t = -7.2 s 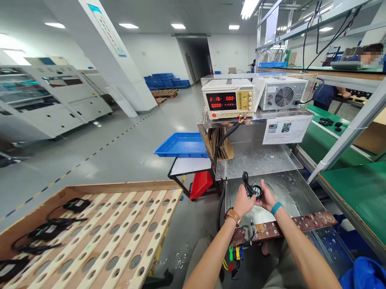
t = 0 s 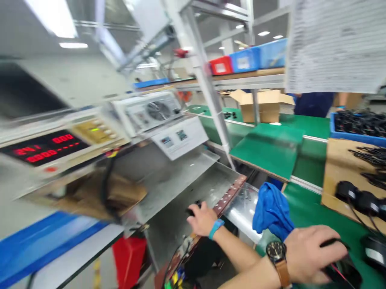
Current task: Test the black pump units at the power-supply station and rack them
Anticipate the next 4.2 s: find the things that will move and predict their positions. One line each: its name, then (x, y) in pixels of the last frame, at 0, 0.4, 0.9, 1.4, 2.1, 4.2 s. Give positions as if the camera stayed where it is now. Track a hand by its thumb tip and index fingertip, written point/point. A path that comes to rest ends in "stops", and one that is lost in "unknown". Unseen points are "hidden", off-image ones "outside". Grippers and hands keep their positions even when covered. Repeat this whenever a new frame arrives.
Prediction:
black pump unit with cable: (341, 269) (142, 256) (138, 239) (148, 234) (147, 218) (186, 211)
black pump head cover with nozzle: (194, 210) (175, 215) (136, 227) (142, 225) (137, 226) hidden
left hand: (342, 268)/(344, 254) (159, 254)/(138, 241) (150, 236)/(131, 231) (150, 244)/(143, 226) unknown
right hand: (187, 220)/(189, 209) (175, 205)/(177, 206) (141, 226)/(144, 221) (135, 241)/(151, 221) (140, 217)/(145, 216) (186, 212)/(187, 210)

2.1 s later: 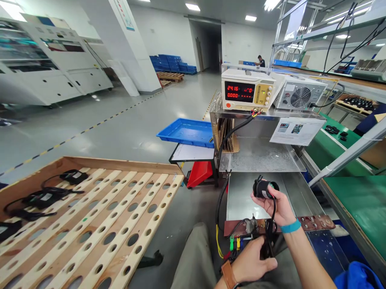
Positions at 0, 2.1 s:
right hand: (267, 187)/(261, 183) (256, 190)/(255, 189)

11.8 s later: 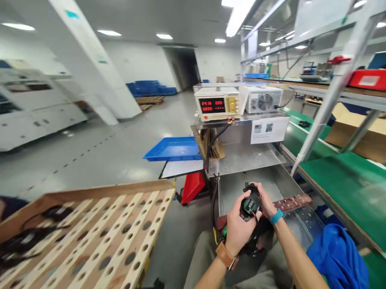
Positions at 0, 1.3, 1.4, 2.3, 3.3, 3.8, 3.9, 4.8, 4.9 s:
black pump unit with cable: (250, 206) (238, 195) (238, 194) (249, 182) (247, 189) stops
left hand: (257, 214)/(252, 194) (241, 200)/(235, 186) (241, 200)/(235, 186) unknown

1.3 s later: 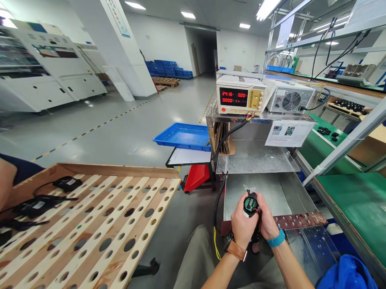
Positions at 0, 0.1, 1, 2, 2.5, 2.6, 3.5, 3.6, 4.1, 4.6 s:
black pump unit with cable: (251, 205) (251, 204) (264, 192) (256, 195) (257, 194) (257, 194) (256, 195) (256, 195) (257, 198) (259, 187)
right hand: (259, 195)/(252, 192) (260, 195)/(253, 192) (264, 189)/(260, 185) (253, 193)/(253, 191) (254, 193)/(254, 192) (254, 192)/(254, 191) (253, 192)/(253, 192) (253, 192)/(253, 193) (252, 193)/(253, 193) (258, 182)/(256, 184)

